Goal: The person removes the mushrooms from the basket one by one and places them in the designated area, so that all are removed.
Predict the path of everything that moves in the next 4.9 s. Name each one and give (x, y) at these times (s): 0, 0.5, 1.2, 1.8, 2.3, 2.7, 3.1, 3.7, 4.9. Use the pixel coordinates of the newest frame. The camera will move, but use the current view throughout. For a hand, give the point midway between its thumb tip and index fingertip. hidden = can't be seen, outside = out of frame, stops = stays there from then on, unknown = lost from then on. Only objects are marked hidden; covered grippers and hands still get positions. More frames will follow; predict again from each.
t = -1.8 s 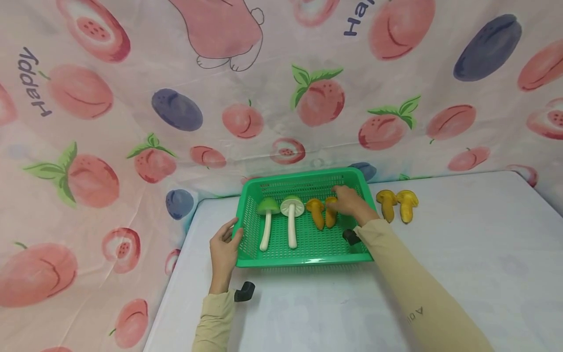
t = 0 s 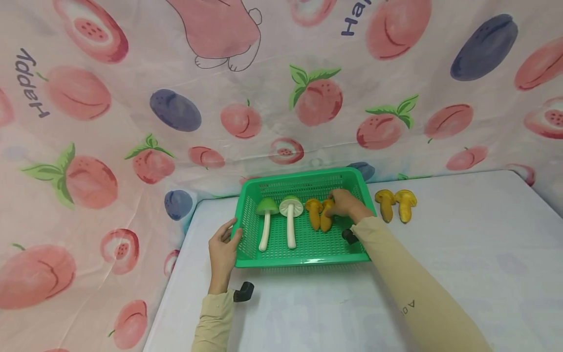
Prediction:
yellow-brown toy mushroom: (326, 215) (327, 214) (328, 210) (336, 207) (350, 204) (365, 202) (373, 199) (396, 195) (426, 202)
right hand: (327, 204) (326, 203) (328, 200) (337, 198) (352, 197) (368, 193) (378, 189) (397, 186) (423, 193)

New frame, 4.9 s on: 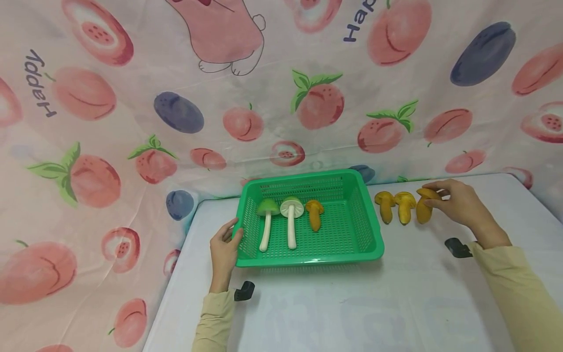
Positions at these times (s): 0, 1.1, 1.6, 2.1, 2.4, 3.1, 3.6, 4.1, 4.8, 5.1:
right hand: (422, 196) (425, 198) (422, 197) (423, 196) (424, 196) (422, 191) (414, 186) (394, 184) (373, 184) (362, 185)

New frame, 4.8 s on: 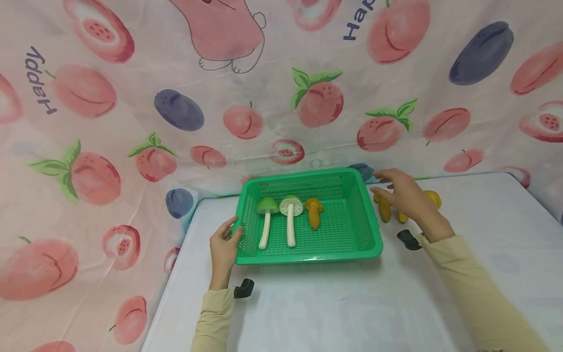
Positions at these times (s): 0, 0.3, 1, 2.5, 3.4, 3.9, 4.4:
right hand: (372, 183) (361, 183) (339, 187) (322, 199) (314, 200) (314, 205) (314, 207)

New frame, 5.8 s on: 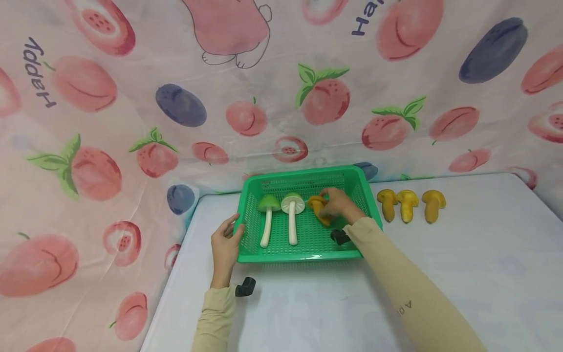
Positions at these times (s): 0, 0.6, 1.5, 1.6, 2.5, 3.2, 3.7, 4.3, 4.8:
yellow-brown toy mushroom: (319, 209) (325, 201) (349, 191) (351, 191) (387, 191) (410, 191) (427, 191) (445, 192) (454, 196)
right hand: (321, 205) (325, 197) (349, 190) (352, 190) (386, 189) (408, 190) (425, 192) (444, 190) (456, 192)

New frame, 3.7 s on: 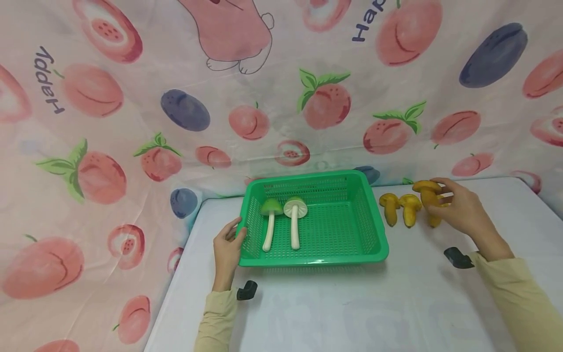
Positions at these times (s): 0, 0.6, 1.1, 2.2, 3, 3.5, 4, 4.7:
yellow-brown toy mushroom: (429, 195) (447, 195) (455, 199) (457, 209) (451, 208) (454, 209) stops
right hand: (428, 195) (446, 194) (458, 196) (464, 207) (458, 208) unknown

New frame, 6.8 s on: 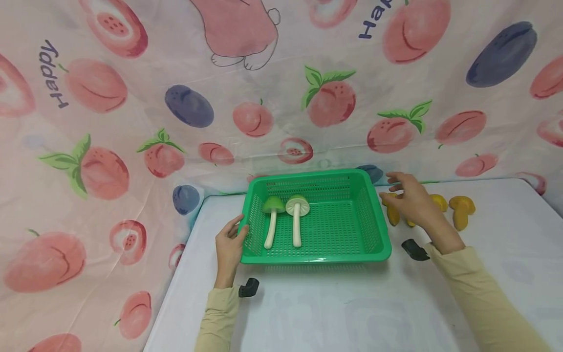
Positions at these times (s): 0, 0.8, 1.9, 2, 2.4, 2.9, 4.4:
right hand: (384, 184) (361, 184) (331, 194) (328, 195) (320, 195) (308, 203) (294, 212)

